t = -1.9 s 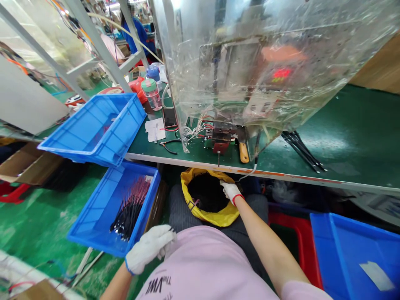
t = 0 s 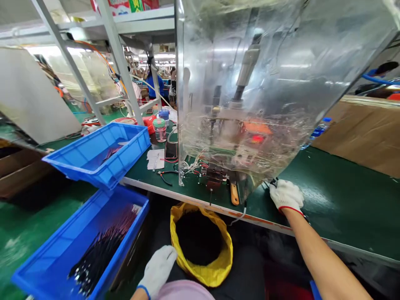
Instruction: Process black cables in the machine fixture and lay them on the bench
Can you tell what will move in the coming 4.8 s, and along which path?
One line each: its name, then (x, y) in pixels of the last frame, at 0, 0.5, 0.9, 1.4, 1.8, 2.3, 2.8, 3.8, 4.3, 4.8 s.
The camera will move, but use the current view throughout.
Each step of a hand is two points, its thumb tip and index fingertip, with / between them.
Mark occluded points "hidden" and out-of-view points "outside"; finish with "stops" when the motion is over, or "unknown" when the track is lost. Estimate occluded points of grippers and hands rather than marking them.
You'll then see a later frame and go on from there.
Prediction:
pair of black cables: (273, 185) (256, 202) (210, 219) (211, 214) (211, 208) (210, 203) (208, 204) (209, 201) stops
left hand: (174, 252)/(176, 260) (191, 232)/(197, 230) (201, 250)/(204, 248) (213, 238)/(213, 246) (208, 229)/(212, 231) (187, 232)/(189, 236) (191, 232)/(192, 237) (216, 214)/(214, 220) stops
right hand: (271, 184)/(275, 186) (248, 203)/(251, 200) (207, 207)/(208, 205) (209, 198)/(206, 200) (210, 186)/(207, 197) (208, 183)/(205, 191) (208, 183)/(203, 191) (206, 188)/(199, 196) stops

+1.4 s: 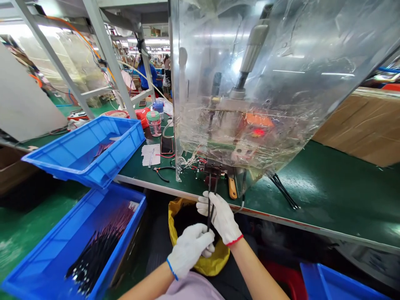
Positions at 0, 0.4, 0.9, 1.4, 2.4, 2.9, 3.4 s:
pair of black cables: (210, 210) (210, 204) (208, 199) (206, 199) (208, 197) stops
left hand: (212, 234)/(212, 241) (207, 225)/(211, 227) (186, 228)/(188, 232) (189, 229)/(191, 232) (216, 211)/(213, 215) stops
right hand: (207, 194)/(205, 195) (208, 182)/(206, 193) (206, 179)/(203, 187) (206, 179)/(202, 187) (204, 183)/(197, 192) stops

